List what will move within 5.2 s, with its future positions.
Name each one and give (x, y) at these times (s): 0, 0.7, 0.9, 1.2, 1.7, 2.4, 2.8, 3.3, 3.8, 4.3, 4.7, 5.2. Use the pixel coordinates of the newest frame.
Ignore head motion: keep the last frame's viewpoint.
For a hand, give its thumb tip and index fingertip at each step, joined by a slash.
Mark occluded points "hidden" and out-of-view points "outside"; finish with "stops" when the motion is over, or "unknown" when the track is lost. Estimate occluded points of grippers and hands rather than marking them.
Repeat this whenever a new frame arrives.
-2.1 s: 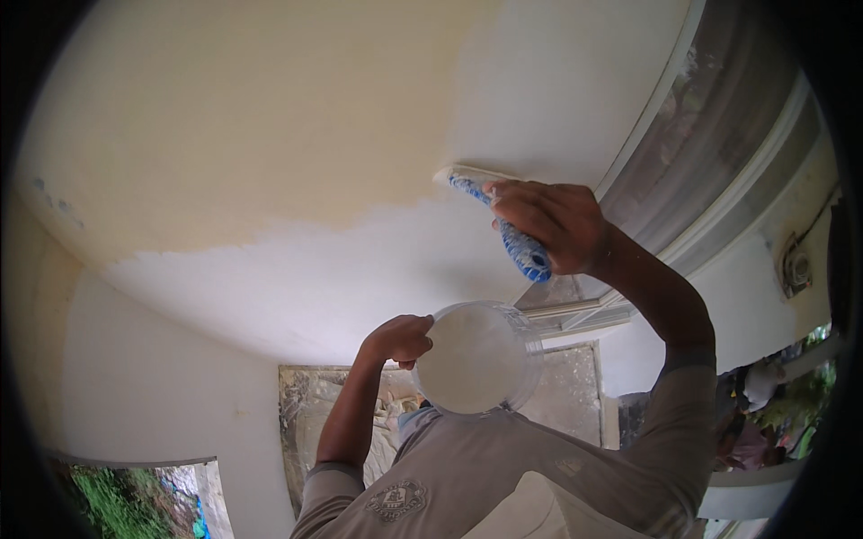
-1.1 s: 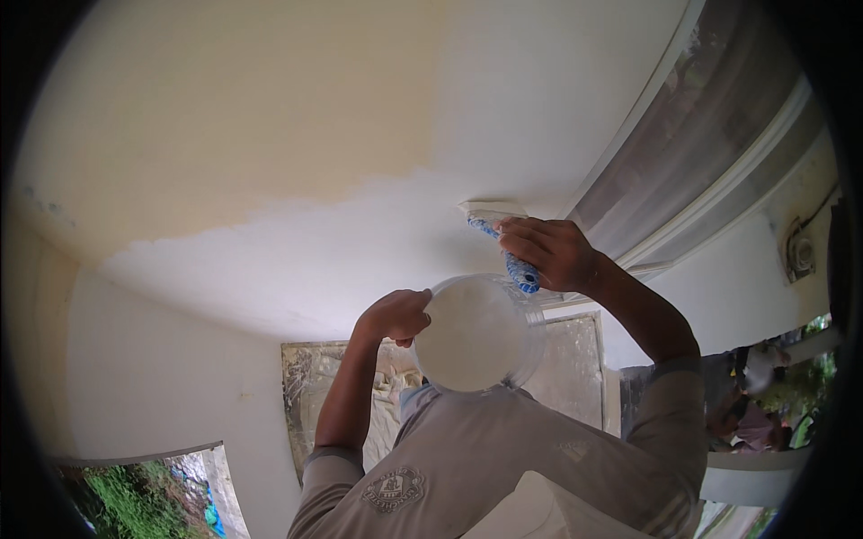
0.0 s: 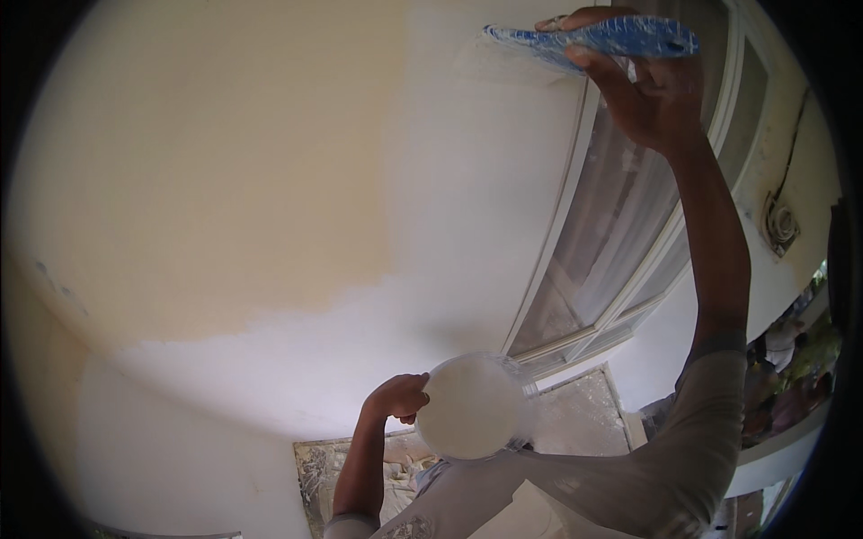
blue-handled paintbrush: (580, 40) outside outside (482, 168) (455, 332) (602, 24) outside (619, 254) (511, 372) (507, 375) (508, 377) (515, 376)
left hand: (422, 399)/(422, 388) (421, 399)/(425, 393) (421, 400)/(422, 393) (421, 400)/(421, 395) (422, 401)/(422, 393) (425, 398)/(426, 391) (419, 400)/(422, 393) (419, 402)/(419, 395) (418, 403)/(427, 390) (422, 398)/(428, 396) (430, 394)/(434, 392) (442, 394)/(433, 386)
right hand: (572, 66)/(562, 41) outside outside (480, 218)/(488, 199) (463, 348)/(457, 340) (613, 36)/(610, 15) outside (658, 254)/(655, 219) (522, 363)/(516, 357) (508, 369)/(508, 351) (507, 373)/(508, 369) (513, 372)/(515, 367)

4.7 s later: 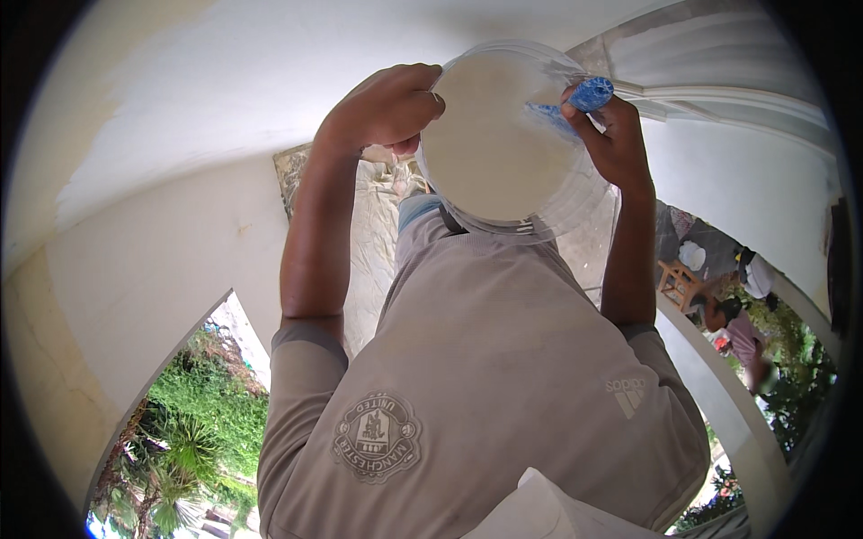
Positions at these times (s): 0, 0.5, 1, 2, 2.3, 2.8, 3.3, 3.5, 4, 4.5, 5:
blue-handled paintbrush: (560, 113) (569, 116) (579, 116) (559, 110) (537, 112) (517, 106) (457, 112) (447, 117) (446, 129) (533, 120) (521, 130)
clear plastic paint bucket: (507, 139) (506, 140) (510, 131) (485, 145) (470, 154) (474, 156) (491, 155) (495, 153) (493, 148) (481, 144) (465, 153)
left hand: (428, 107)/(436, 103) (449, 110)/(434, 91) (440, 194)/(446, 144) (406, 120)/(431, 124) (441, 142)/(468, 150) (438, 137)/(467, 145) (444, 130)/(473, 139) (446, 127)/(475, 137) (448, 120)/(478, 131) (446, 130)/(476, 140) (439, 137)/(468, 148)
right hand: (562, 107)/(563, 100) (569, 109)/(572, 102) (579, 109)/(584, 103) (558, 108)/(562, 101) (535, 107)/(541, 100) (527, 128)/(535, 103) (472, 121)/(472, 101) (462, 122)/(462, 104) (464, 133)/(467, 115) (551, 109)/(556, 95) (537, 116)/(535, 107)

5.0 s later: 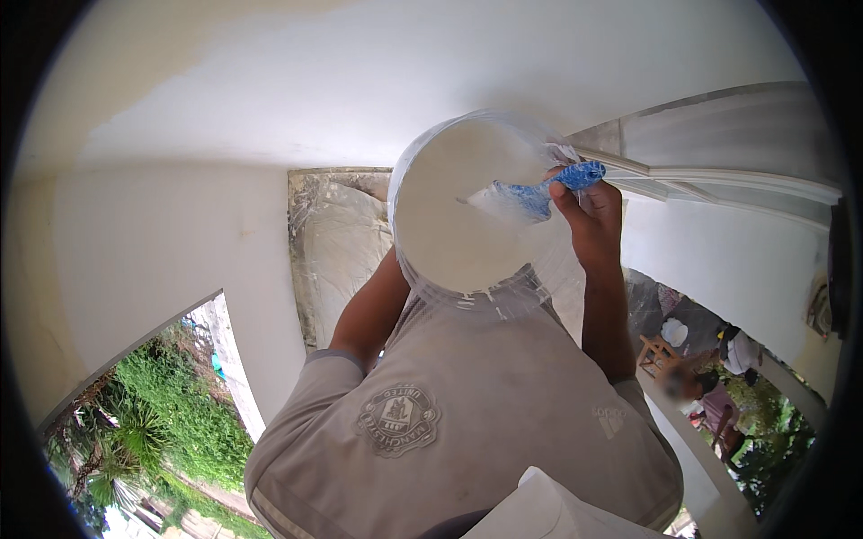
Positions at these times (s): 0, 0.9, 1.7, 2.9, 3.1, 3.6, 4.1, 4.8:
blue-handled paintbrush: (534, 197) (543, 180) (542, 192) (508, 194) (502, 200) (546, 209) (564, 197) (653, 195)
clear plastic paint bucket: (480, 208) (490, 203) (496, 208) (517, 208) (518, 204) (513, 207) (510, 201) (518, 208)
left hand: (457, 189)/(480, 204) (389, 153)/(410, 160) (431, 153)/(436, 156) (457, 175)/(453, 175) (457, 175)/(452, 175) (448, 188)/(442, 189) (440, 181)/(434, 183) (440, 184)/(431, 192)
right hand: (549, 187)/(548, 178) (540, 169)/(546, 160) (542, 181)/(546, 172) (515, 201)/(520, 192) (513, 206)/(519, 198) (563, 205)/(564, 202) (604, 181)/(592, 181) (682, 220)/(695, 198)

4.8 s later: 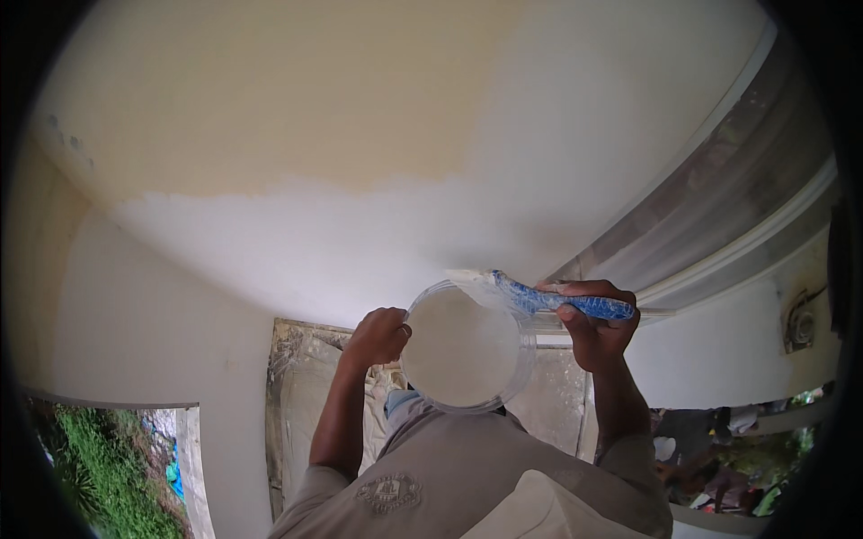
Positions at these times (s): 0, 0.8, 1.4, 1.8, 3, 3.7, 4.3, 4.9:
blue-handled paintbrush: (533, 298) (554, 149) (475, 263) (646, 51) (548, 124) (565, 95) (588, 1) hidden
clear plastic paint bucket: (465, 345) (460, 345) (452, 347) stops
right hand: (558, 307)/(564, 290) (545, 210)/(558, 193) (471, 295)/(473, 283) (640, 77)/(647, 37) (559, 161)/(559, 128) (577, 115)/(589, 85) (566, 63)/(581, 44) unknown

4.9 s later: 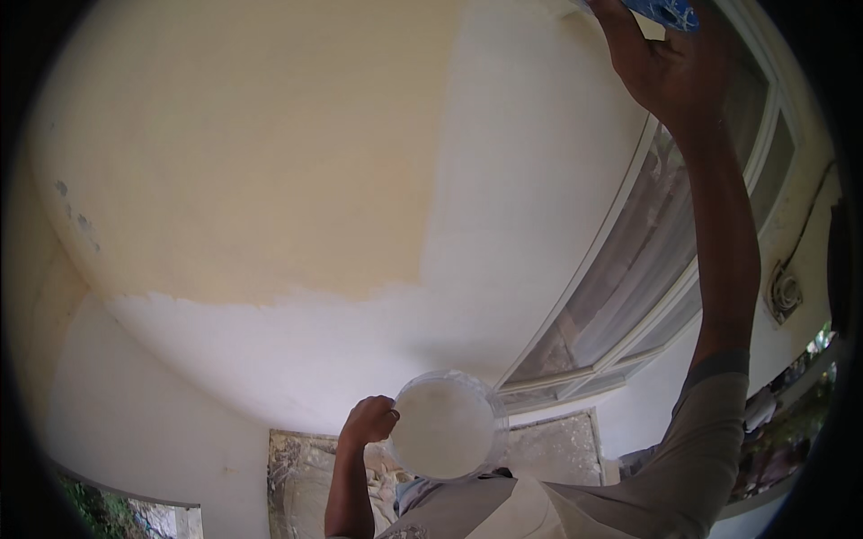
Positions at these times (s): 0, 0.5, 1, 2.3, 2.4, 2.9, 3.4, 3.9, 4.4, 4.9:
blue-handled paintbrush: (634, 8) (473, 293) (465, 168) (497, 311) (516, 248) (522, 107) (453, 318) (483, 323) (510, 327) (640, 96)
right hand: (569, 3)/outside (474, 323)/(479, 316) (456, 212)/(459, 201) (495, 340)/(499, 331) (517, 280)/(523, 258) (505, 150)/(505, 124) (450, 340)/(450, 330) outside (509, 358)/(514, 352) (634, 119)/(642, 83)

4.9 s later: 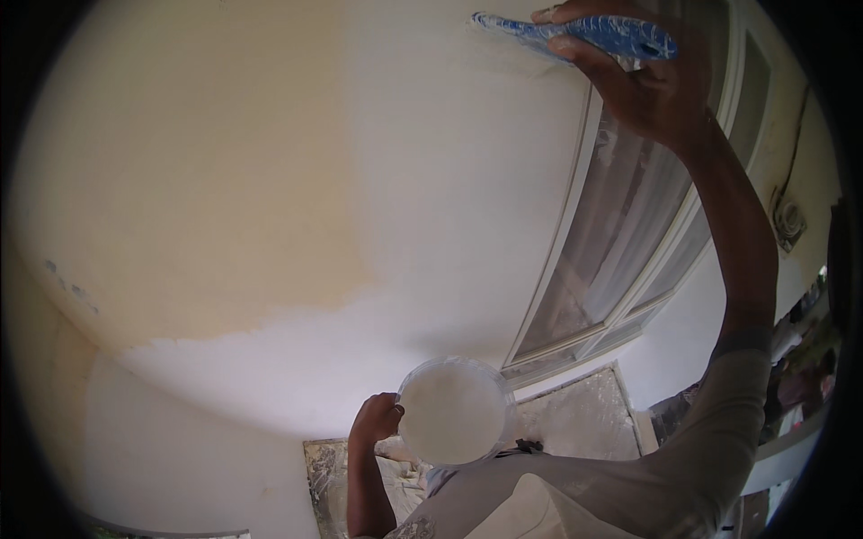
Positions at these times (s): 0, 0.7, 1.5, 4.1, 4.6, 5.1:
blue-handled paintbrush: (560, 36) (455, 326) (500, 285) hidden (527, 276) (536, 297)
right hand: (561, 63)/(556, 22) (455, 357)/(458, 349) (505, 329)/(506, 319) unknown

